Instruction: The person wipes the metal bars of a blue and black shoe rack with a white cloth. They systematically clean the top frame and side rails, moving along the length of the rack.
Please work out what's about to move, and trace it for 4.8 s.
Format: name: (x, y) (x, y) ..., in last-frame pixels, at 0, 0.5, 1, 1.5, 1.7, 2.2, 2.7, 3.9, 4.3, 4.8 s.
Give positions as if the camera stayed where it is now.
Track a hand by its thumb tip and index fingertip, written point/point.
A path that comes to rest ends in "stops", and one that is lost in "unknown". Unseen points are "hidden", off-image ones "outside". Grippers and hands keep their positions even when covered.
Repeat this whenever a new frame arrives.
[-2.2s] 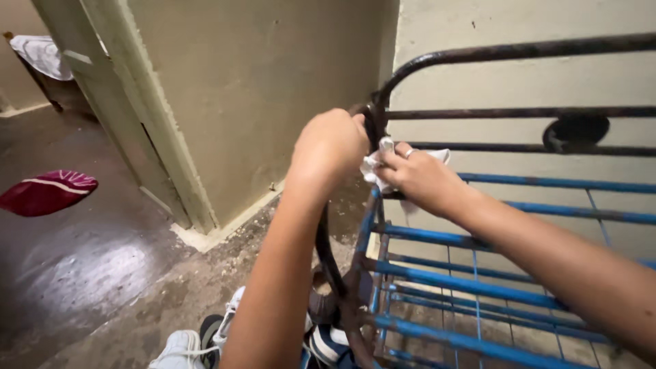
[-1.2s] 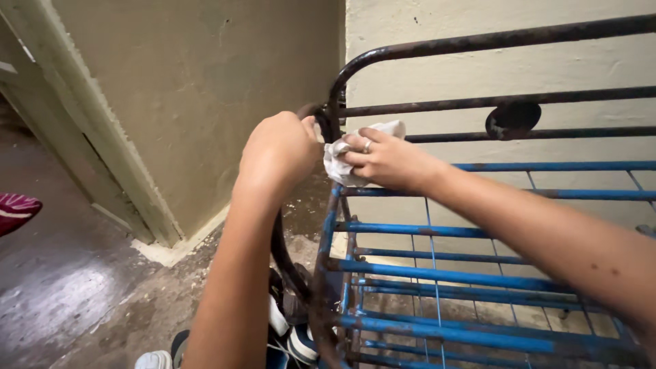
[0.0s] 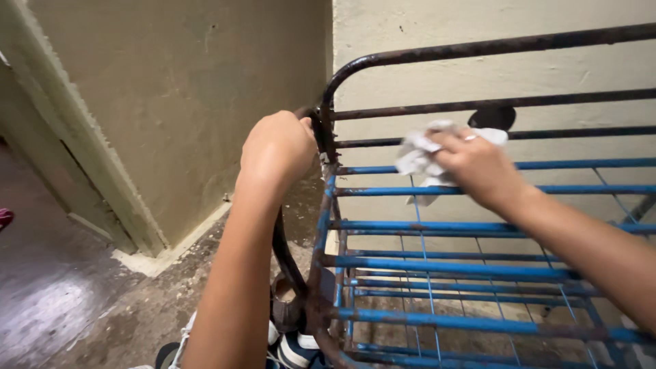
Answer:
white cloth: (436, 156) (594, 162) (509, 173) outside outside (633, 132) (530, 148) (629, 113) (625, 92) (344, 148)
right hand: (441, 170)/(432, 150) outside (508, 186)/(483, 168) outside outside (654, 140)/(650, 107) (544, 166)/(528, 146) outside/(649, 87) (598, 134)/(613, 100) (366, 152)/(342, 142)

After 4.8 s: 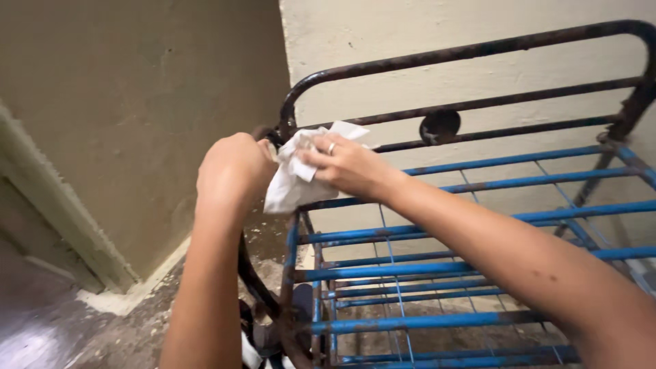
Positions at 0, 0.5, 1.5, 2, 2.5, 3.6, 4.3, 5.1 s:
white cloth: (302, 169) (361, 156) (293, 110) (418, 108) (484, 98) (605, 60) (547, 52) (400, 124)
right hand: (323, 171)/(299, 163) (379, 160)/(367, 140) (322, 117)/(307, 101) (432, 116)/(420, 90) (504, 98)/(495, 86) (612, 50)/(624, 30) (554, 60)/(583, 36) (424, 116)/(413, 95)

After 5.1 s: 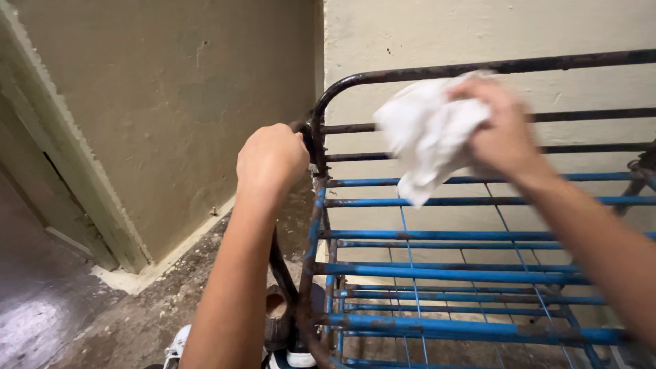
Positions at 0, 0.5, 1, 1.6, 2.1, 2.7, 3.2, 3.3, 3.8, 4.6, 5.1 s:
white cloth: (433, 131) (476, 128) (525, 196) (476, 197) (333, 188) (341, 189) (397, 192) (344, 195) (394, 213) (376, 215) (397, 213)
right hand: (458, 125)/(450, 104) (506, 136)/(498, 109) (537, 163)/(519, 166) (473, 209)/(473, 141) (346, 198)/(333, 196) (341, 197)/(322, 199) (389, 192)/(369, 181) (364, 199)/(334, 186) (412, 214)/(378, 206) (382, 214)/(360, 209) (406, 210)/(379, 207)

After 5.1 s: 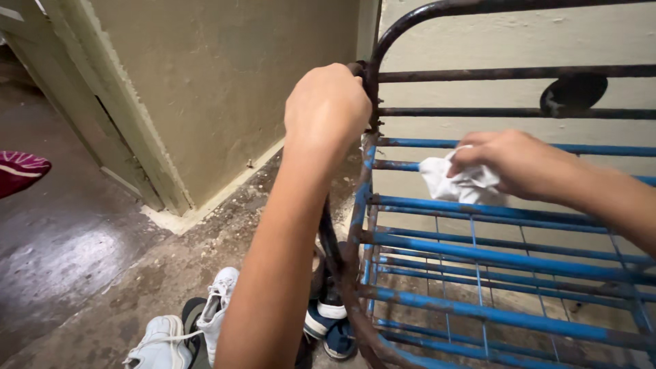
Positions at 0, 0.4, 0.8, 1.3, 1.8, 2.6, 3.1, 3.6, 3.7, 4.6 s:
white cloth: (461, 179) (401, 176) (458, 179) (422, 180) (396, 158) (401, 157) (421, 153) (456, 162) (458, 164) (389, 170)
left hand: (359, 82)/(354, 98) (358, 84)/(355, 95) (356, 93)/(358, 99) (359, 85)/(361, 90) (363, 105)/(357, 107) (361, 93)/(358, 101) (356, 98)/(358, 106) (357, 98)/(358, 106) (357, 95)/(357, 103) (358, 89)/(355, 97)
right hand: (473, 177)/(440, 171) (403, 177)/(380, 176) (471, 184)/(442, 172) (428, 176)/(410, 172) (398, 147)/(369, 135) (394, 149)/(386, 147) (437, 169)/(411, 153) (463, 160)/(440, 152) (454, 156)/(433, 147) (396, 183)/(385, 168)

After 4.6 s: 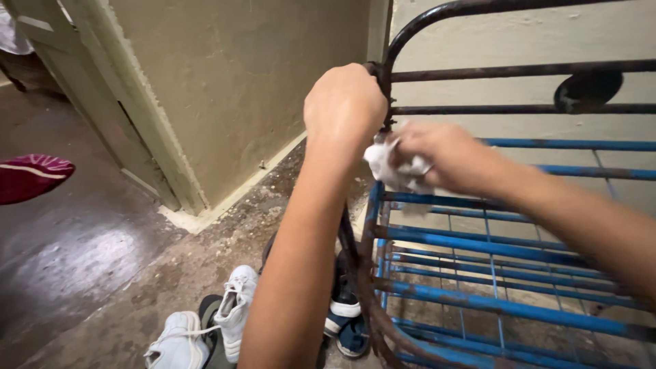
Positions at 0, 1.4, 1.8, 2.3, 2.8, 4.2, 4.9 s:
white cloth: (400, 167) (415, 176) (478, 166) (453, 157) (424, 153) (416, 177) (418, 176)
right hand: (407, 180)/(395, 165) (419, 177)/(403, 173) (484, 168)/(467, 158) (451, 150)/(436, 149) (415, 154)/(405, 153) (419, 176)/(406, 176) (424, 183)/(409, 174)

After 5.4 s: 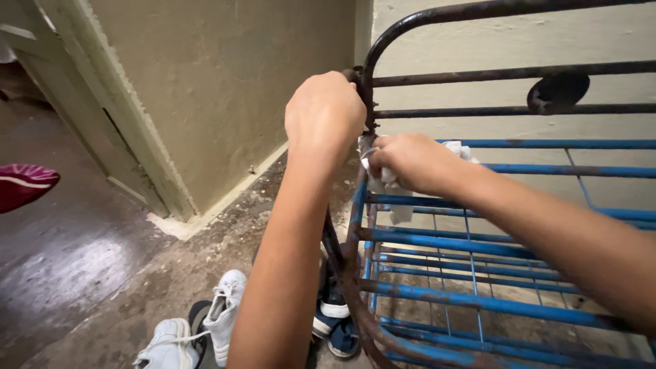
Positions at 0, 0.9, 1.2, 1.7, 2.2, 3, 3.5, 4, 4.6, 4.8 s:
white cloth: (395, 172) (396, 146) (461, 158) (450, 156) (504, 156) (460, 158) (531, 160) (512, 156) (466, 160) (533, 159)
left hand: (351, 85)/(343, 97) (352, 83)/(345, 96) (354, 83)/(349, 95) (352, 83)/(341, 97) (351, 83)/(338, 99) (351, 85)/(332, 103) stops
right hand: (395, 178)/(380, 174) (400, 154)/(388, 148) (468, 153)/(449, 145) (449, 153)/(434, 148) (493, 147)/(521, 151) (463, 148)/(452, 144) (533, 141)/(528, 139) (523, 146)/(509, 137) (477, 153)/(464, 142) (535, 148)/(524, 138)

